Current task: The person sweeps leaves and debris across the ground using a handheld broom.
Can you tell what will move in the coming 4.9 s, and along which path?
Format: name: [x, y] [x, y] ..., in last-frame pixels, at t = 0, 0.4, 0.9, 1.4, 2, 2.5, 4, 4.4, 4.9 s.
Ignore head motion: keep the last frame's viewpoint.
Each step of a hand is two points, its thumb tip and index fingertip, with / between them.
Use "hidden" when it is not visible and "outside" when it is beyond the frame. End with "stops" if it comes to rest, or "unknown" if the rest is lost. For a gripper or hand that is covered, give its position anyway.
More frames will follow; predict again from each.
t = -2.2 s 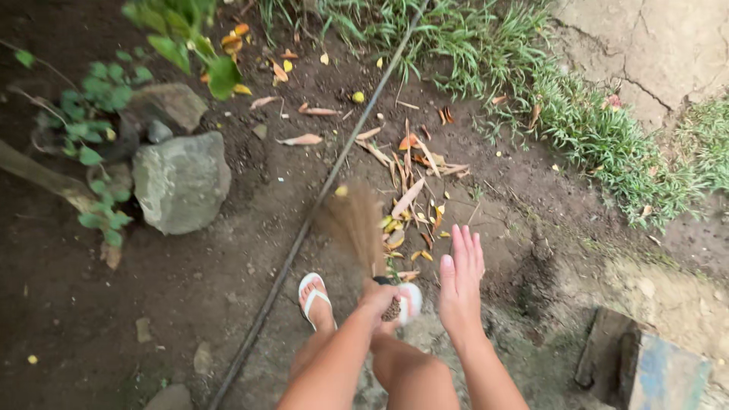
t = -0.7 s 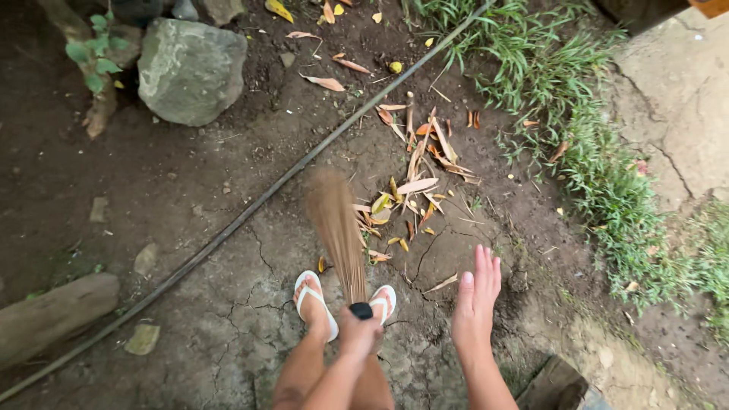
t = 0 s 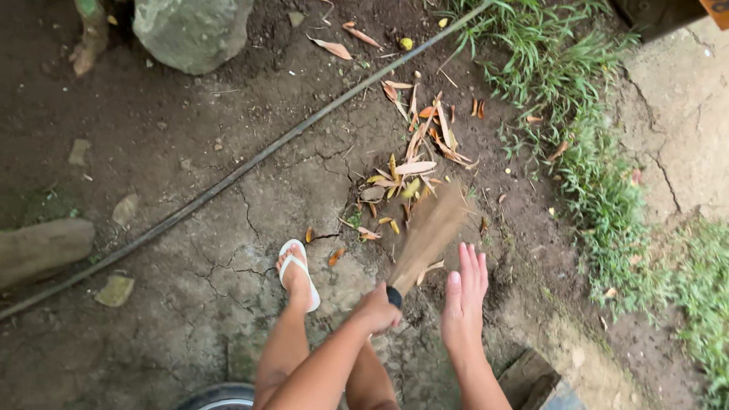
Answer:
stick broom with black band: [421, 248] [407, 244] [425, 250] [399, 262] [417, 293] [400, 325] [457, 276] [462, 267] [461, 229]
pile of dry leaves: [410, 171] [412, 174] [424, 175] [437, 172] [436, 184] [438, 190] [485, 159] [497, 151] [483, 144]
left hand: [392, 323]/[381, 288] [399, 298]/[386, 282] [401, 306]/[389, 285] [402, 323]/[380, 303] [406, 379]/[382, 335] [431, 404]/[409, 384] [489, 331]/[472, 324] [468, 339]/[460, 330] [454, 299]/[442, 283]
right hand: [454, 275]/[464, 247] [462, 285]/[466, 255] [467, 291]/[468, 261] [469, 300]/[469, 269] [455, 322]/[456, 288] [461, 338]/[463, 303] [580, 322]/[579, 297] [570, 306]/[570, 282] [557, 273]/[561, 251]

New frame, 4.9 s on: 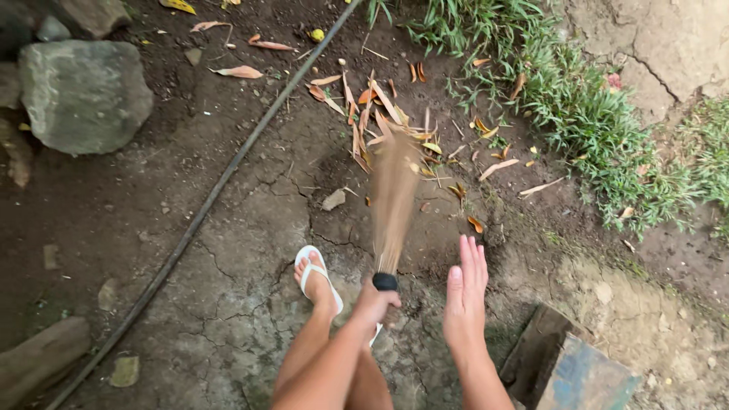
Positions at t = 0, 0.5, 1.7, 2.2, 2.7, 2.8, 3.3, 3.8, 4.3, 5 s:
stick broom with black band: [391, 222] [360, 195] [404, 144] [412, 155] [399, 147] [396, 131] [362, 103] [342, 87] [383, 105] [404, 95]
pile of dry leaves: [387, 125] [360, 114] [393, 122] [389, 121] [375, 104] [365, 94] [353, 77] [338, 57] [358, 69] [412, 83]
left hand: [396, 299]/[384, 283] [355, 285]/[349, 267] [416, 230]/[401, 214] [416, 224]/[406, 212] [373, 185]/[372, 189] [372, 188]/[371, 189] [337, 153]/[336, 155] [314, 139]/[314, 136] [376, 155]/[376, 154] [409, 158]/[397, 149]
right hand: [456, 268]/[464, 237] [421, 259]/[433, 230] [439, 166]/[437, 136] [444, 157]/[444, 129] [431, 143]/[431, 113] [424, 136]/[426, 107] [377, 105]/[381, 81] [357, 78]/[362, 54] [366, 70]/[374, 49] [434, 102]/[439, 82]

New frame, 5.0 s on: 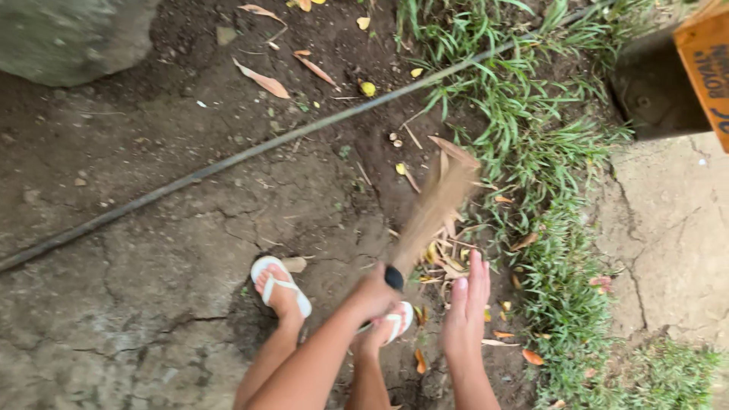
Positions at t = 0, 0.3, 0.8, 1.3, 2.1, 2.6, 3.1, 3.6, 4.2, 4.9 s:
stick broom with black band: [425, 225] [402, 218] [429, 200] [473, 239] [408, 280] [483, 296] [263, 210] [160, 176] outside outside
pile of dry leaves: [447, 245] [457, 259] [490, 282] [516, 292] [492, 296] [526, 350] [462, 405] [462, 405] hidden hidden
left hand: [398, 299]/[389, 275] [422, 282]/[408, 270] [424, 268]/[408, 245] [425, 302]/[426, 271] [431, 365]/[401, 327] [451, 383]/[440, 344] [235, 349]/[217, 280] [159, 290]/[161, 251] outside outside
right hand: [461, 281]/[475, 254] [504, 285]/[512, 255] [529, 290]/[534, 262] [546, 304]/[551, 277] [545, 341]/[549, 312] [525, 347]/[533, 313] [406, 316]/[425, 266] [166, 244]/[192, 180] outside outside

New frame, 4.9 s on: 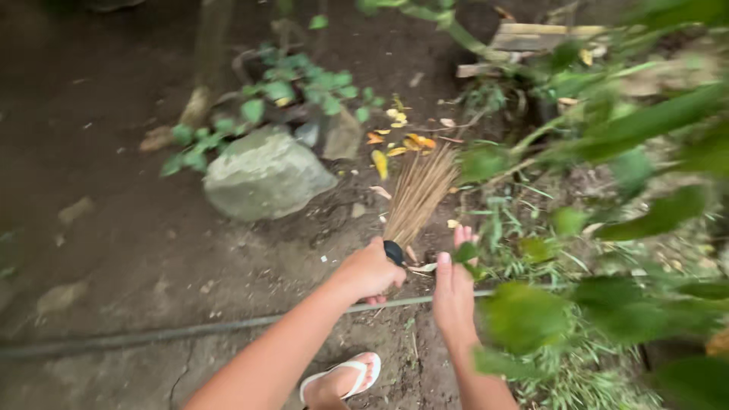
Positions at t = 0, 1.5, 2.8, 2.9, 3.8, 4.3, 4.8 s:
stick broom with black band: [415, 203] [421, 128] [429, 166] [426, 139] [448, 141] [422, 129] [430, 178]
cluster of yellow and orange leaves: [399, 142] [417, 165] [418, 178] stops
left hand: [399, 283]/[385, 258] [403, 144]/[400, 142] [393, 159]/[395, 159] [396, 151]/[395, 149] [430, 166]/[427, 162] [402, 151]/[400, 149] [398, 180]/[398, 180]
right hand: [445, 256]/[460, 229] [440, 198]/[462, 182] [445, 198]/[463, 187] [441, 196]/[458, 185] [452, 207]/[474, 198] [450, 205]/[470, 195] [448, 209]/[469, 200]

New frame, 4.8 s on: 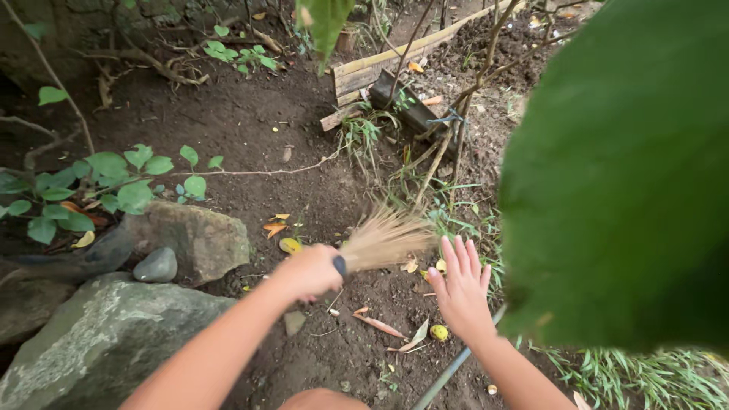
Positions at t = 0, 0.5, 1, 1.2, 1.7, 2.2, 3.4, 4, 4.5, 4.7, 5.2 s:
stick broom with black band: [376, 245] [385, 275] [284, 228] [329, 276] [305, 258] [356, 242] [423, 237] [455, 230] [429, 260] [359, 271] [324, 291]
cluster of yellow and orange leaves: [353, 262] [349, 265] [353, 270] [361, 266] [417, 289] [461, 307] [464, 299] [486, 317] [602, 358] [643, 375] [638, 348]
left hand: [335, 281]/[336, 278] [360, 335]/[357, 324] [304, 279]/[285, 267] [307, 331]/[301, 325] [297, 305]/[286, 313] [347, 300]/[335, 293] [390, 255]/[383, 259] [437, 274]/[424, 270] [402, 282]/[381, 287] [353, 332]/[329, 334] [279, 390]/[271, 342]
right hand: [431, 272]/[447, 239] [431, 276]/[446, 242] [411, 291]/[423, 253] [409, 293]/[419, 256] [419, 290]/[431, 254] [463, 307]/[473, 265] [510, 348]/[527, 299] [529, 349]/[546, 305] [514, 323]/[528, 279] [498, 328]/[512, 284] outside/[533, 365]

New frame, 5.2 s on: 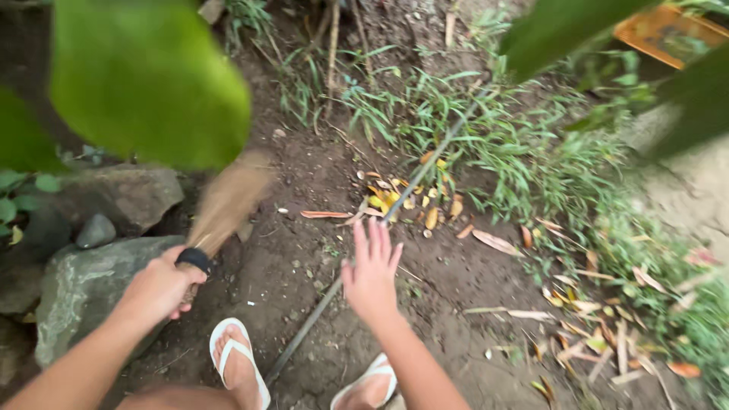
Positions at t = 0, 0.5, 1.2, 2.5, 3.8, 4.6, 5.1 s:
stick broom with black band: [223, 212] [254, 231] hidden [359, 256] [338, 227] [420, 233] [416, 159]
cluster of yellow and orange leaves: [404, 199] [425, 221] hidden [419, 202] [448, 220] [455, 225] [455, 225]
left hand: [206, 277]/[198, 253] [238, 289]/[238, 280] [233, 301]/[231, 287] [337, 296]/[329, 293] [296, 270]/[303, 264] [387, 318]/[391, 298] [420, 205]/[411, 199]
right hand: [346, 264]/[361, 223] [337, 304]/[352, 257] [358, 305]/[383, 259] [419, 303]/[450, 262] [435, 301]/[465, 264] [491, 295]/[517, 253] [541, 276]/[568, 234]

